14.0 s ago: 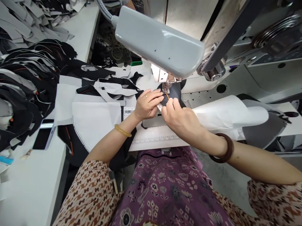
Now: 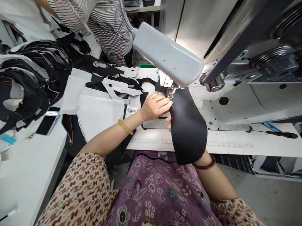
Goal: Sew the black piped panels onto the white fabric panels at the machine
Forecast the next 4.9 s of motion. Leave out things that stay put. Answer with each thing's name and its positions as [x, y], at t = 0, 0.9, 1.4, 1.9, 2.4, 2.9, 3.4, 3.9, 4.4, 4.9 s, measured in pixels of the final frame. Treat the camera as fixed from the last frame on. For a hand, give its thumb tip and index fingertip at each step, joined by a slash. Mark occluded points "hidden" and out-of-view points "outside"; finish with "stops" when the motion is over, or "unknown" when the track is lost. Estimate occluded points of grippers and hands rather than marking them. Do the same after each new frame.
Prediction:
black piped panel with white fabric backing: [186, 122] [188, 112] [189, 106] [189, 103] [187, 100] stops
black piped panel with white fabric and barcode label: [101, 113] [101, 113] [101, 113] [101, 113] [106, 119] [130, 118] [172, 145] [161, 141] [166, 128] [171, 124]
left hand: [170, 108]/[171, 105] [158, 90]/[162, 87] [159, 91]/[162, 91] [148, 99]/[153, 97] [96, 127]/[84, 121] [104, 130]/[116, 121] [135, 130]/[134, 129] [144, 125]/[146, 123] [159, 93]/[158, 84] [155, 106]/[163, 106]
right hand: [184, 116]/[172, 116] [194, 112]/[194, 110] [193, 104]/[194, 104] [195, 103]/[201, 101] [170, 147]/[172, 141] [145, 143]/[143, 134] unknown

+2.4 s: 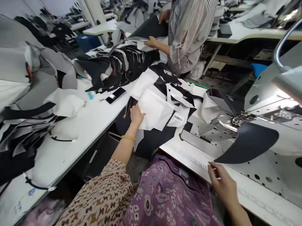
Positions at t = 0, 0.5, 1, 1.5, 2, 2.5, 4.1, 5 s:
black piped panel with white fabric and barcode label: [156, 112] [195, 121] [218, 169] [213, 158] [224, 149] [232, 148] [255, 156] outside
left hand: [144, 114]/[140, 106] [170, 120]/[176, 118] [178, 134]/[176, 132] [199, 134]/[197, 133] [230, 113]/[229, 106] [215, 123]/[224, 127] [227, 130]/[240, 128] [231, 138]/[235, 134]
right hand: [209, 170]/[210, 166] [190, 150]/[185, 141] unknown

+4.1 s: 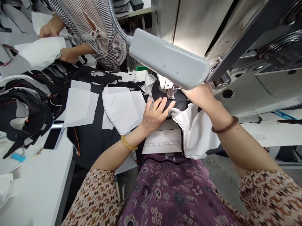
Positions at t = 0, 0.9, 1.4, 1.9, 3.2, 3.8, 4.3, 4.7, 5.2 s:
black piped panel with white fabric and barcode label: [191, 122] [216, 112] [202, 108] [192, 104] [192, 104] [191, 105] [193, 104] [194, 106] [217, 111]
left hand: [167, 110]/[174, 102] [174, 115]/[175, 109] [174, 113]/[175, 111] [174, 112]/[176, 110] [174, 113]/[175, 111] [173, 113]/[176, 110] [173, 113]/[176, 110] [172, 113]/[175, 110] [170, 112]/[174, 110]
right hand: [183, 88]/[183, 88] [196, 123]/[189, 127] [197, 124]/[182, 120] [199, 125]/[184, 115] [196, 123]/[176, 116] [195, 125]/[174, 118] [194, 123]/[176, 116] [193, 124]/[172, 116] unknown

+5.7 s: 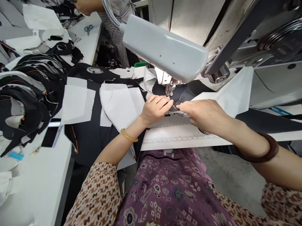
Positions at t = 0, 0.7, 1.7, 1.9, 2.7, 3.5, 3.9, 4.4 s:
black piped panel with white fabric and barcode label: [210, 102] [214, 105] [197, 99] [199, 98] [205, 100] [210, 104] [206, 103] [199, 99]
right hand: [195, 113]/[184, 114] [186, 113]/[182, 119] [181, 119]/[188, 121] [185, 115]/[186, 117] [181, 112]/[178, 119] [180, 114]/[180, 119] [181, 109]/[180, 115] [187, 105]/[184, 110]

